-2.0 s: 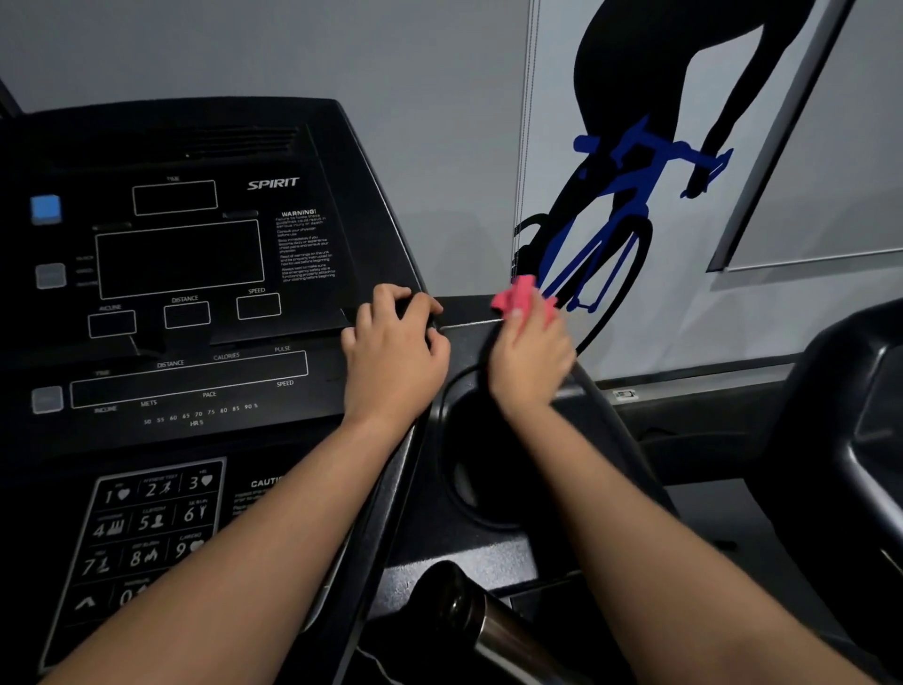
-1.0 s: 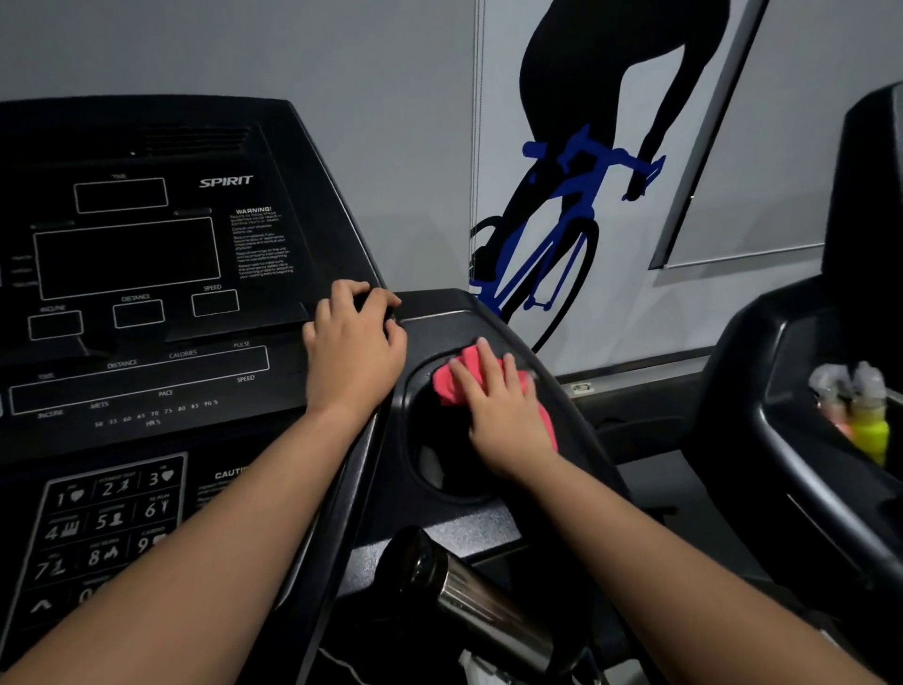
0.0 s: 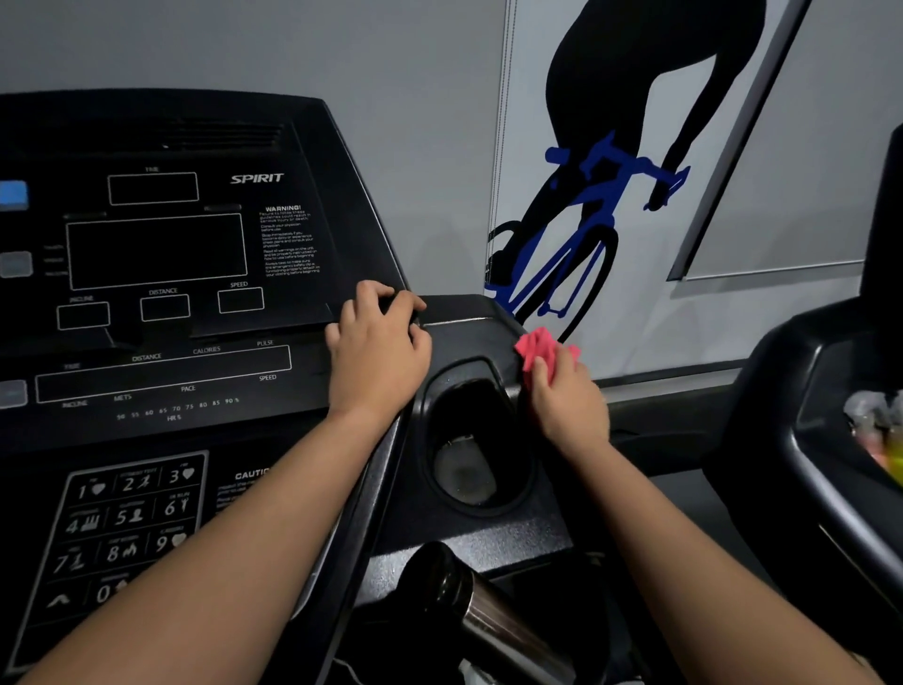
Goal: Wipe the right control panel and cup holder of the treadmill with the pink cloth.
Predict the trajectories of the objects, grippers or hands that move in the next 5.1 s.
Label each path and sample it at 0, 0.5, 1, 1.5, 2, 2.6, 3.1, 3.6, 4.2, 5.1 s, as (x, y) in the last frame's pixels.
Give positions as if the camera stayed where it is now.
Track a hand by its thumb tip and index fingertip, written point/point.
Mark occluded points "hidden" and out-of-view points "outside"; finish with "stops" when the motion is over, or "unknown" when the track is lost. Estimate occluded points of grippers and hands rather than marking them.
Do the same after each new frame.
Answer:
pink cloth: (539, 352) (443, 395) (480, 332) (596, 365) (479, 325) (519, 334) (481, 323) (539, 432) (438, 448) (435, 462)
left hand: (408, 327)/(414, 308) (408, 326)/(415, 308) (408, 326)/(415, 307) (408, 323)/(415, 304) (409, 323)/(415, 302) (410, 326)/(404, 275) (411, 322)/(405, 271) (407, 324)/(406, 281) (413, 356)/(412, 312) (414, 358)/(412, 318)
right hand: (539, 357)/(553, 346) (474, 416)/(425, 380) (493, 336)/(492, 304) (611, 345)/(616, 349) (466, 344)/(476, 300) (511, 325)/(531, 308) (469, 351)/(482, 303) (533, 459)/(518, 420) (421, 474)/(421, 431) (414, 451)/(426, 421)

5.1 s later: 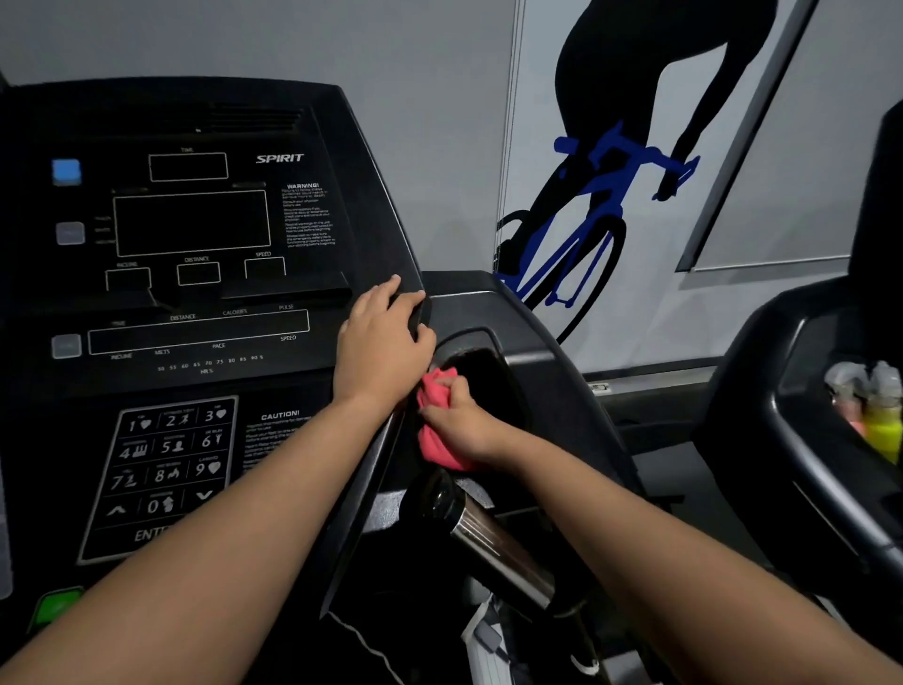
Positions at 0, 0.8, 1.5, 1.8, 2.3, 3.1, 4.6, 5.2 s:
pink cloth: (439, 421) (478, 377) (448, 423) (449, 424) (452, 426) (448, 409) (432, 368) (496, 317)
right hand: (419, 410)/(431, 385) (476, 388)/(463, 375) (449, 430)/(449, 426) (464, 392)/(458, 398) (449, 433)/(450, 427) (445, 425)/(456, 426) (409, 401)/(409, 384) (510, 360)/(512, 336)

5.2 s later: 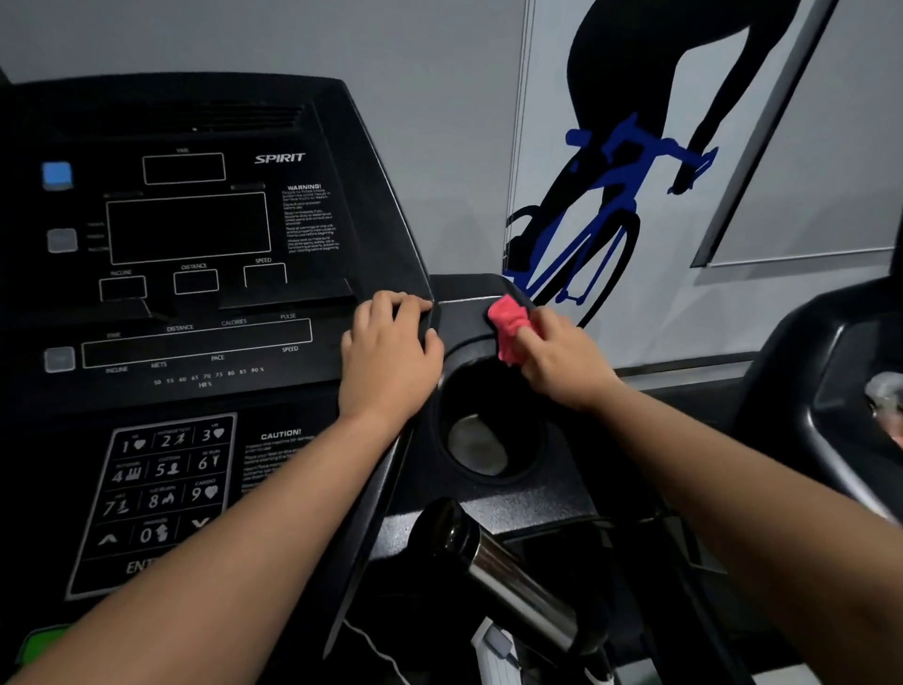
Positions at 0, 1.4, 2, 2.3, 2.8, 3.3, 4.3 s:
pink cloth: (508, 323) (491, 316) (572, 418) (602, 425) (558, 441) (530, 438) (554, 346)
left hand: (428, 330)/(422, 305) (427, 330)/(419, 305) (426, 357)/(420, 308) (422, 368)/(419, 319) (420, 368)/(417, 324) (417, 372)/(418, 328) (422, 374)/(419, 334)
right hand: (523, 369)/(525, 343) (490, 363)/(474, 310) (567, 428)/(551, 398) (578, 437)/(577, 392) (550, 471)/(525, 439) (502, 458)/(504, 442) (518, 337)/(562, 307)

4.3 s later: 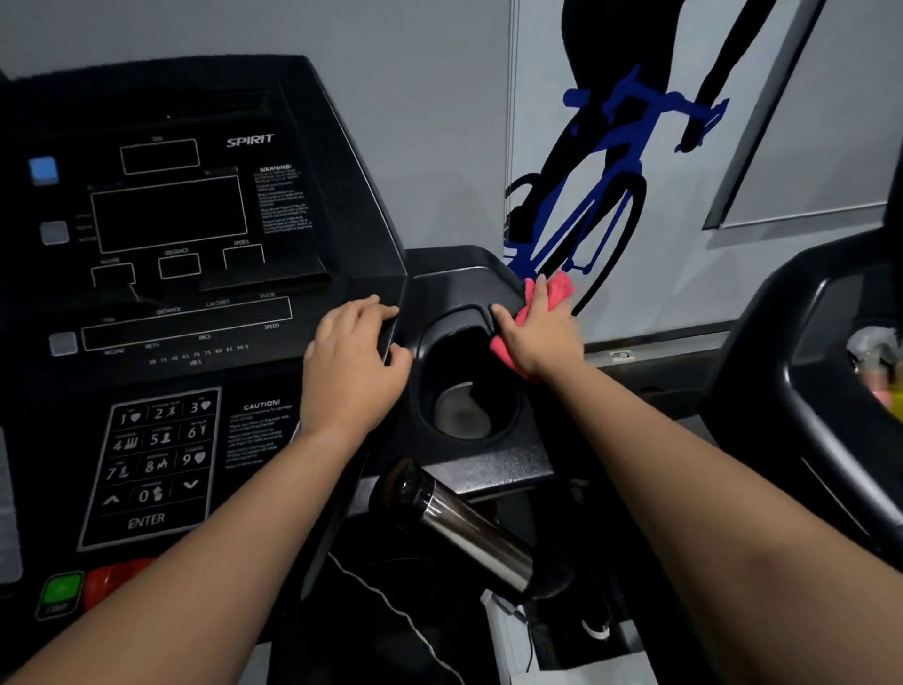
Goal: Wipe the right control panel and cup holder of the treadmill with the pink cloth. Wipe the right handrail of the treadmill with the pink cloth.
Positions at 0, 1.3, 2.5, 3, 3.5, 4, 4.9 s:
pink cloth: (533, 314) (540, 424) (374, 494) (406, 522) (394, 504) (449, 536) (453, 491)
left hand: (394, 344)/(391, 306) (392, 342)/(389, 304) (351, 445)/(356, 383) (330, 433)/(352, 389) (309, 449)/(346, 405) (318, 448)/(347, 408) (292, 454)/(318, 404)
right hand: (496, 307)/(542, 275) (534, 456)/(518, 409) (343, 512)/(350, 435) (356, 465)/(390, 475) (370, 518)/(367, 451) (397, 545)/(359, 503) (371, 461)/(375, 447)

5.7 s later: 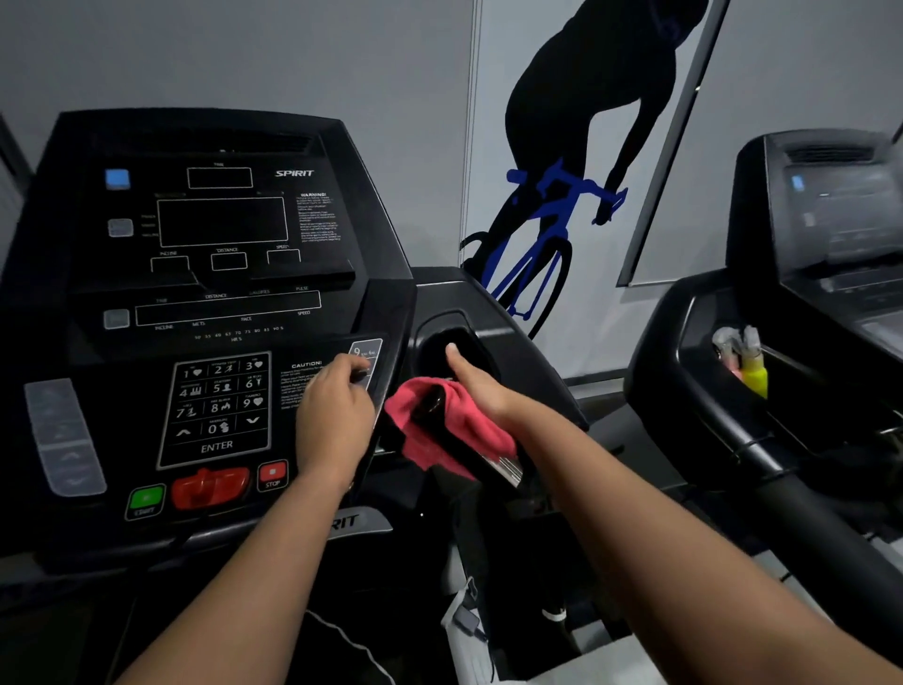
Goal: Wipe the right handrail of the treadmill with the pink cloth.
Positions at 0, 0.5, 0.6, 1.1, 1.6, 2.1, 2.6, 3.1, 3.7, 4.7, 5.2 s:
pink cloth: (451, 424) (440, 415) (444, 418) (462, 452) (461, 437) (473, 466) (484, 459) (488, 455) (501, 476) (467, 450) (476, 459)
left hand: (346, 388)/(366, 361) (352, 395)/(375, 375) (354, 394)/(374, 376) (357, 386)/(372, 382) (363, 385)/(372, 380) (365, 385)/(373, 381) (370, 387)/(374, 382) (369, 387)/(374, 383) (374, 391)/(376, 384) (361, 388)/(374, 380) (394, 366)/(409, 385)
right hand: (450, 341)/(420, 407) (404, 434)/(436, 387) (405, 435)/(430, 403) (427, 450)/(442, 448) (436, 461)/(441, 420) (455, 466)/(447, 444) (461, 480)/(457, 450) (457, 480)/(465, 448) (486, 503)/(476, 465) (436, 387)/(430, 410) (483, 421)/(481, 435)

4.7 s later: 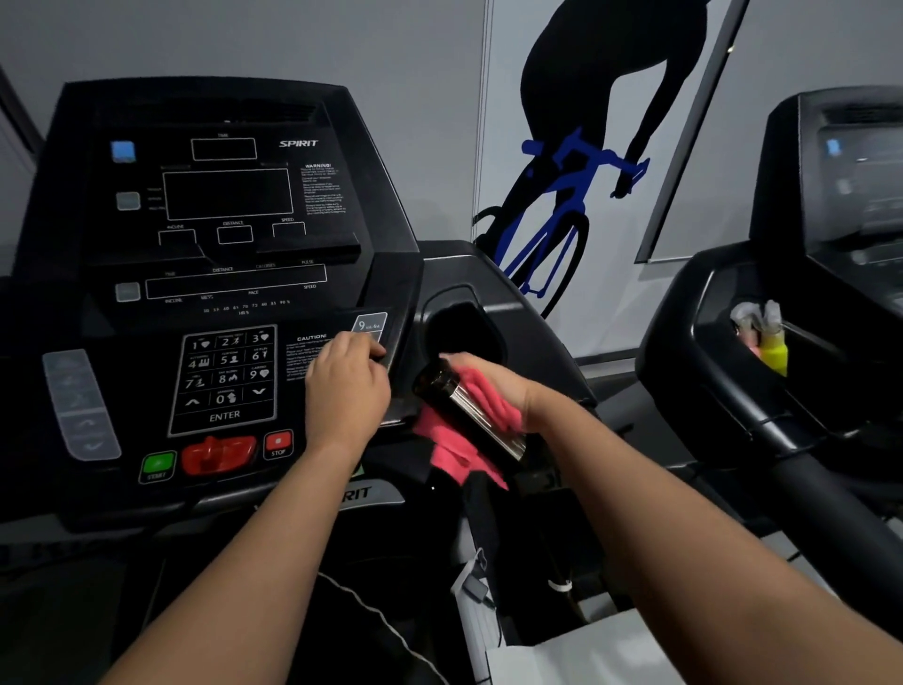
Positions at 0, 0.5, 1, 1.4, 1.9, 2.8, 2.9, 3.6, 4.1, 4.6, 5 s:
pink cloth: (470, 424) (479, 433) (509, 439) (518, 454) (532, 485) (524, 456) (533, 450) (544, 487) (517, 476) (543, 442) (541, 438)
left hand: (365, 362)/(378, 354) (397, 340)/(413, 359) (464, 344)/(461, 362) (464, 347)/(461, 369) (465, 348)/(464, 368) (464, 352)/(459, 371) (465, 349)/(460, 369) (466, 349)/(459, 374) stops
right hand: (440, 362)/(433, 384) (486, 396)/(485, 410) (509, 429)/(499, 405) (534, 432)/(518, 424) (524, 439)/(510, 444) (528, 439)/(520, 438) (538, 437)/(527, 436) (503, 417)/(501, 440) (524, 418)/(505, 427) (526, 436)/(525, 416) (524, 434)/(516, 427)

